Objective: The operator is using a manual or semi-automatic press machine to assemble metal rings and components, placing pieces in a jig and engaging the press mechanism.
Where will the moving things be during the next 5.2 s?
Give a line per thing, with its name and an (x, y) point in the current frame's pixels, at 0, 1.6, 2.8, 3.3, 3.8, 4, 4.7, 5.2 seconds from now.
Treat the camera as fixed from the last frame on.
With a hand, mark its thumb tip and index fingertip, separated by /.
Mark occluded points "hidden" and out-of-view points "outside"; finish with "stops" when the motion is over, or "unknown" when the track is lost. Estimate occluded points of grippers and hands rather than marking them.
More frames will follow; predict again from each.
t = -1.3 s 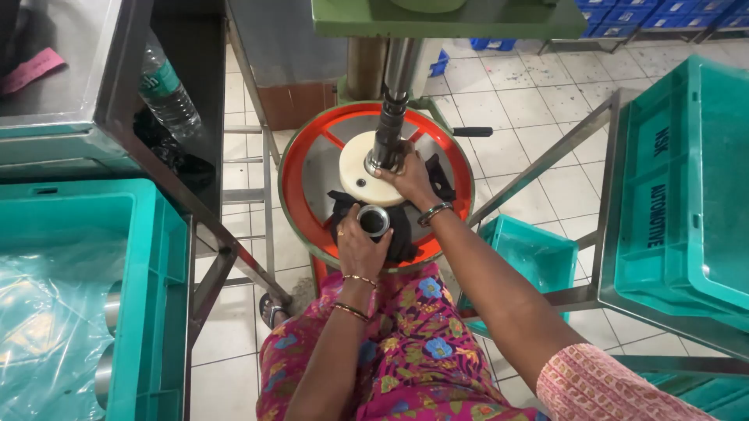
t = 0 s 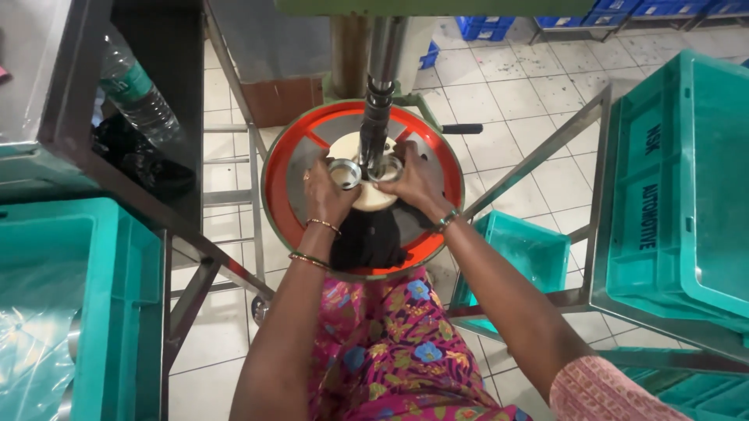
shiny metal ring: (386, 168) (667, 237) hidden hidden hidden hidden hidden hidden
shiny metal ring: (343, 175) (340, 148) (359, 152) (350, 160) (350, 160) (349, 161) (355, 163) (356, 163)
shiny metal ring: hidden hidden outside outside outside (298, 334) (346, 232) (348, 232)
left hand: (359, 188)/(327, 149) (285, 304)/(272, 289) outside unknown
right hand: (377, 189)/(400, 151) (674, 226)/(658, 226) (360, 170)/(367, 133) (352, 173)/(362, 136) (350, 175)/(362, 140) (348, 175)/(363, 139) stops

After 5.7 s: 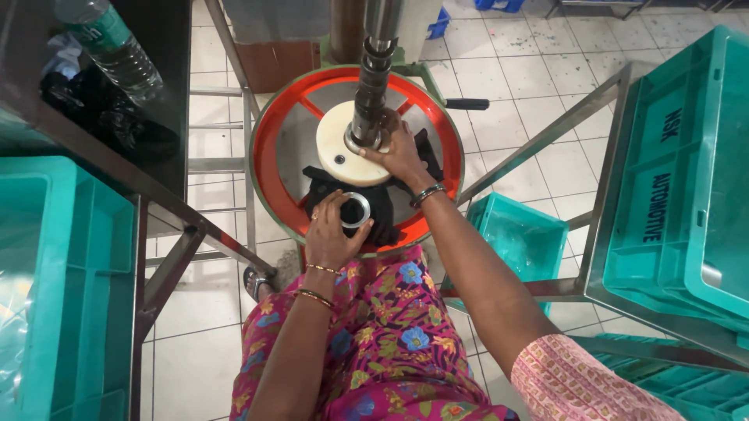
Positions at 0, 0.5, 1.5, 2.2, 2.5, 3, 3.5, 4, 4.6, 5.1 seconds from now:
right hand: (360, 154)/(375, 110) (359, 152)/(376, 112) (357, 153)/(377, 109) (360, 150)/(376, 110) (359, 151)/(376, 112) (358, 151)/(380, 110) (357, 150)/(382, 110) (358, 151)/(381, 112) (354, 150)/(379, 113) (350, 150)/(368, 129)

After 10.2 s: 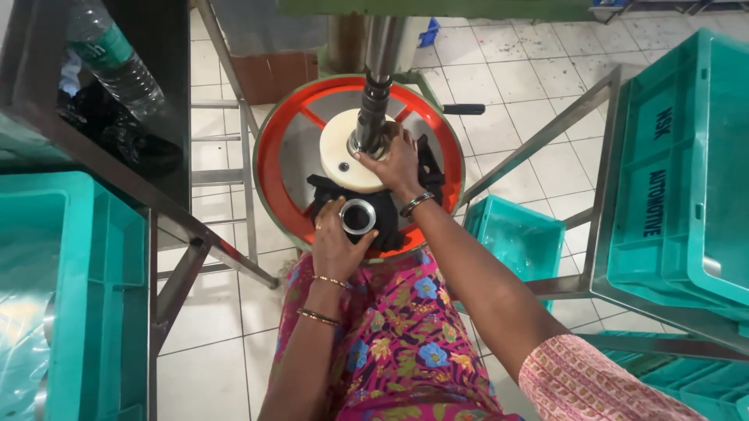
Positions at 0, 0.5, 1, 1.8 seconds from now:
shiny metal ring: (357, 218) (354, 217) (333, 206) (323, 159)
left hand: (375, 232)/(341, 198) (372, 231)/(336, 198) (357, 215)/(316, 192) (344, 172)/(303, 138)

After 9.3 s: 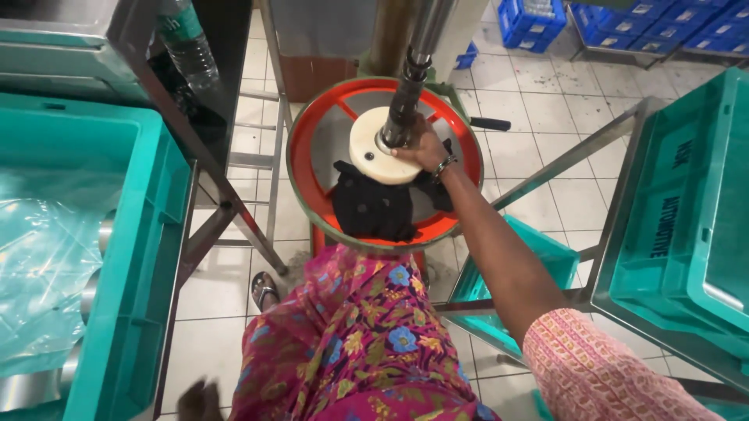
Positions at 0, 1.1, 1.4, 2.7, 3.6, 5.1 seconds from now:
shiny metal ring: (30, 389) (30, 389) (30, 389) (30, 389) (76, 370) (374, 199)
left hand: (225, 367)/(215, 362) (292, 350)/(289, 346) (292, 351)/(288, 346) (322, 359)/(316, 351) (71, 390)/(67, 339) (394, 206)/(368, 181)
right hand: (391, 152)/(401, 111) (391, 156)/(403, 117) (389, 155)/(404, 116) (383, 137)/(405, 109) (379, 137)/(404, 108) (380, 148)/(405, 119)

